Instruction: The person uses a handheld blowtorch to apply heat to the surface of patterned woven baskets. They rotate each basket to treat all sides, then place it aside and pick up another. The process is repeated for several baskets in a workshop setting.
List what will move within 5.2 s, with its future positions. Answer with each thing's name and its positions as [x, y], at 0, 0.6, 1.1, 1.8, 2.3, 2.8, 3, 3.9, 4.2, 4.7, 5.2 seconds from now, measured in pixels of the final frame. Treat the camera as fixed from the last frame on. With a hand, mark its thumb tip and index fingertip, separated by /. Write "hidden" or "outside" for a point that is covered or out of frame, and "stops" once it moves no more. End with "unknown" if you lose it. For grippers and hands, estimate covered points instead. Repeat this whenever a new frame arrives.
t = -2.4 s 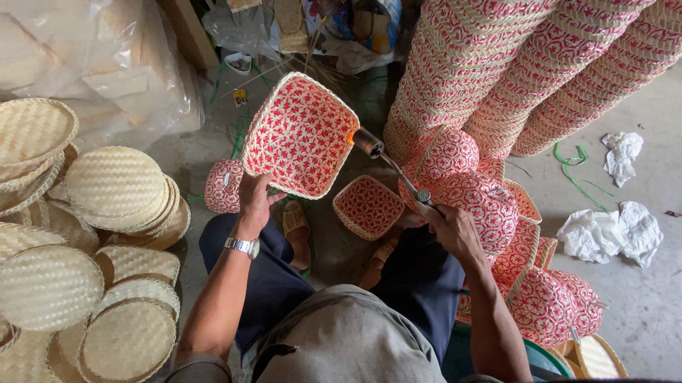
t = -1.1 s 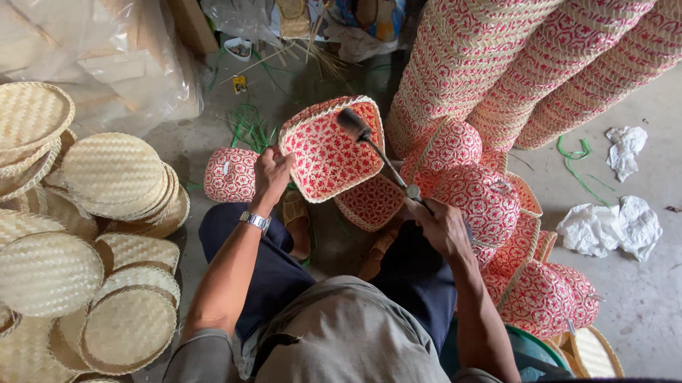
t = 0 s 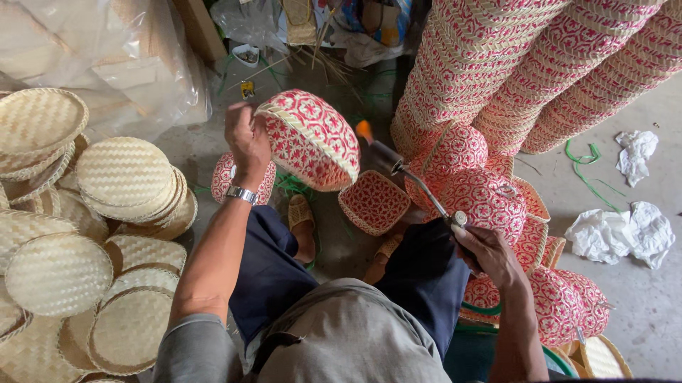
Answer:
handheld gas blowtorch: [422, 185] [400, 183] [408, 169] [427, 173] [428, 170] [411, 191] [407, 188] [375, 175] [408, 174] [418, 172] [422, 170]
red patterned woven basket: [309, 139] [312, 140] [317, 151] [299, 161] [295, 136] [287, 111] [288, 114] [302, 125] [304, 137] [288, 138] [289, 163]
left hand: [260, 113]/[257, 107] [307, 129]/[302, 113] [285, 148]/[289, 136] [234, 147]/[238, 140] [226, 149]/[238, 140] [240, 151]/[250, 138] [242, 149]/[252, 138] [278, 161]/[284, 168] [256, 160]/[267, 163] [224, 155]/[232, 154] [229, 150]/[234, 145]
right hand: [458, 229]/[456, 248] [433, 217]/[433, 234] [434, 202]/[442, 226] [469, 207]/[462, 224] [468, 210]/[459, 224] [448, 222]/[443, 238] [438, 223]/[434, 239] [413, 211]/[417, 227] [441, 211]/[444, 231] [456, 205]/[454, 224] [468, 196]/[468, 217]

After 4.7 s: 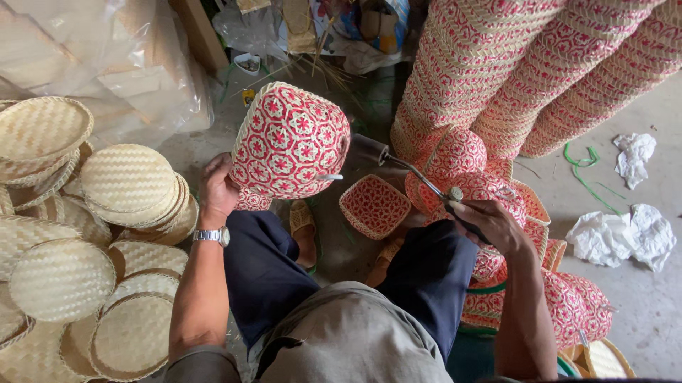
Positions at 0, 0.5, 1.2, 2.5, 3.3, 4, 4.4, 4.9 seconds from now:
handheld gas blowtorch: [418, 173] [422, 172] [418, 166] [466, 134] [468, 134] [422, 138] [393, 140] [424, 157]
red patterned woven basket: [290, 141] [291, 166] [310, 151] [224, 159] [238, 173] [236, 188] stops
red patterned woven basket: [374, 206] [374, 206] [374, 206] [374, 206] [374, 206] [374, 206] [374, 206] [359, 201]
left hand: [227, 158]/[234, 157] [232, 154]/[237, 149] [261, 158]/[269, 164] [205, 185]/[205, 173] [250, 182]/[218, 190] [295, 167]/[290, 148] [363, 223]/[374, 209] [359, 198]/[359, 195]
right hand: [456, 206]/[455, 225] [468, 197]/[469, 218] [456, 198]/[454, 215] [488, 182]/[486, 192] [479, 176]/[478, 181] [442, 174]/[442, 186] [415, 167]/[419, 178] [442, 194]/[447, 208]

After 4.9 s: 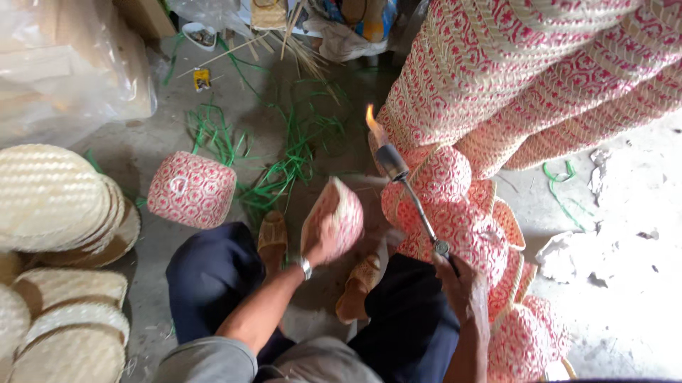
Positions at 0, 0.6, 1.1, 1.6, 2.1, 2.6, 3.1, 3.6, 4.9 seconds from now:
handheld gas blowtorch: [417, 204] [406, 254] [407, 273] [406, 280] [424, 266] [420, 274] [420, 271] [380, 285] [405, 258]
red patterned woven basket: [334, 220] [285, 216] [259, 219] [251, 215] [250, 217] [236, 198] [235, 166] [243, 150] [250, 162]
left hand: [335, 224]/[335, 220] [234, 188]/[234, 207] [189, 213]/[183, 225] [177, 232]/[187, 234] [149, 205]/[167, 207] [144, 187]/[172, 193] [149, 199]/[181, 185] [181, 206]/[211, 179] [151, 208]/[185, 190]
right hand: [436, 255]/[439, 267] [445, 312]/[446, 330] [451, 329]/[453, 350] [453, 331]/[455, 351] [464, 327]/[460, 344] [470, 330]/[466, 346] [466, 325]/[464, 342] [426, 326]/[428, 341] [444, 314]/[438, 327]

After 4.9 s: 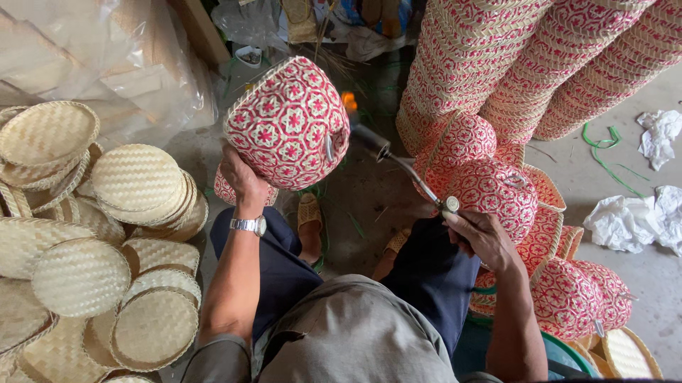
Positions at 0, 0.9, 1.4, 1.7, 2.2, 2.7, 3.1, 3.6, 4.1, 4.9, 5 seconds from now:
handheld gas blowtorch: [411, 173] [392, 167] [387, 181] [391, 180] [387, 193] [421, 172] [432, 165] [422, 150] [383, 116] [426, 109] [421, 103]
red patterned woven basket: [288, 123] [315, 149] [309, 150] [302, 138] [281, 119] [290, 124] [306, 132] [285, 118] [323, 133] [332, 136] [342, 141]
left hand: [221, 141]/[242, 134] [291, 154]/[293, 152] [297, 155]/[303, 146] [282, 149]/[285, 137] [248, 144]/[254, 132] [234, 137]/[240, 130] [258, 138]/[263, 128] [304, 166]/[309, 160] [331, 204]/[338, 191] [354, 215]/[356, 189] [369, 216]/[369, 191]
right hand: [448, 213]/[448, 232] [435, 199]/[434, 208] [435, 213]/[436, 216] [430, 213]/[435, 222] [428, 220]/[437, 237] [453, 208]/[453, 229] [467, 202]/[468, 224] [459, 187]/[464, 210] [420, 155]/[431, 173] [421, 178]/[437, 188] [416, 171]/[430, 181]

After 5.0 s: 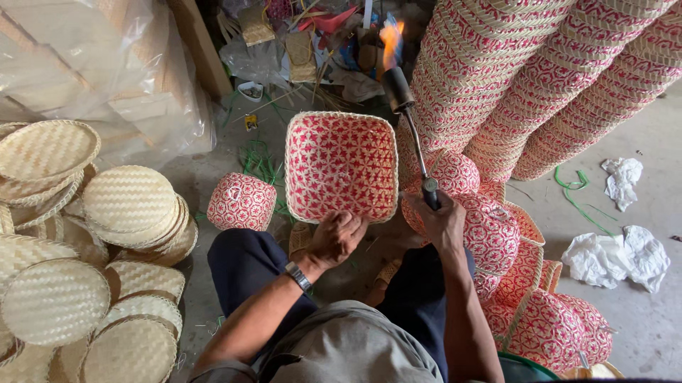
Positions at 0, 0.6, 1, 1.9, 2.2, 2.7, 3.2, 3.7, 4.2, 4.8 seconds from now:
handheld gas blowtorch: [415, 136] [426, 136] [413, 149] [368, 186] [368, 185] [422, 122] [421, 112] [396, 132] [361, 199] [372, 188]
red patterned woven basket: [341, 167] [378, 188] [356, 194] [337, 186] [334, 180] [353, 175] [369, 177] [374, 208] [350, 184] [333, 187]
left hand: [365, 240]/[365, 215] [351, 213]/[318, 183] [320, 213]/[323, 203] [317, 208]/[291, 184] [311, 208]/[294, 189] [336, 222]/[338, 208] [331, 232]/[332, 212] [332, 224]/[336, 213] [315, 212]/[314, 200] [311, 216]/[290, 197]
right hand: [409, 198]/[422, 208] [430, 192]/[438, 198] [426, 202]/[439, 191] [392, 224]/[398, 219] [400, 226]/[407, 221] [409, 180]/[424, 188] [423, 170]/[437, 174] [416, 179]/[430, 176] [392, 235]/[396, 226] [394, 227]/[401, 218]

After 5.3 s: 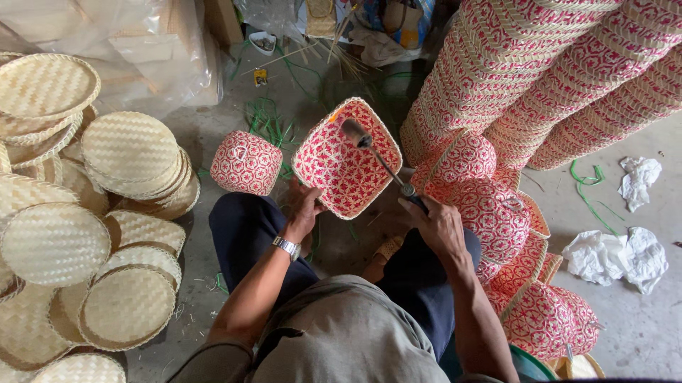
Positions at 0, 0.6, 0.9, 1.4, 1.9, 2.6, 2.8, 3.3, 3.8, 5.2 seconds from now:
handheld gas blowtorch: [386, 166] [388, 160] [387, 163] [383, 179] [406, 170] [412, 180] [419, 176] [423, 173] [429, 172] [432, 177]
red patterned woven basket: [347, 157] [346, 139] [335, 123] [322, 113] [321, 112] [323, 118] [323, 115] [336, 136] [334, 150] [338, 140]
left hand: [318, 190]/[308, 176] [318, 185]/[310, 167] [315, 175]/[301, 156] [310, 172]/[294, 155] [309, 168]/[291, 149] [301, 164]/[288, 154] [290, 148]/[282, 144] [296, 138]/[297, 130] [298, 134]/[297, 144] [311, 133]/[317, 129]
right hand: [405, 206]/[412, 202] [400, 201]/[410, 201] [400, 203]/[412, 205] [405, 212]/[415, 205] [422, 221]/[427, 219] [434, 220]/[440, 222] [437, 219]/[445, 226] [439, 217]/[444, 228] [447, 221]/[450, 238] [455, 218]/[456, 238]

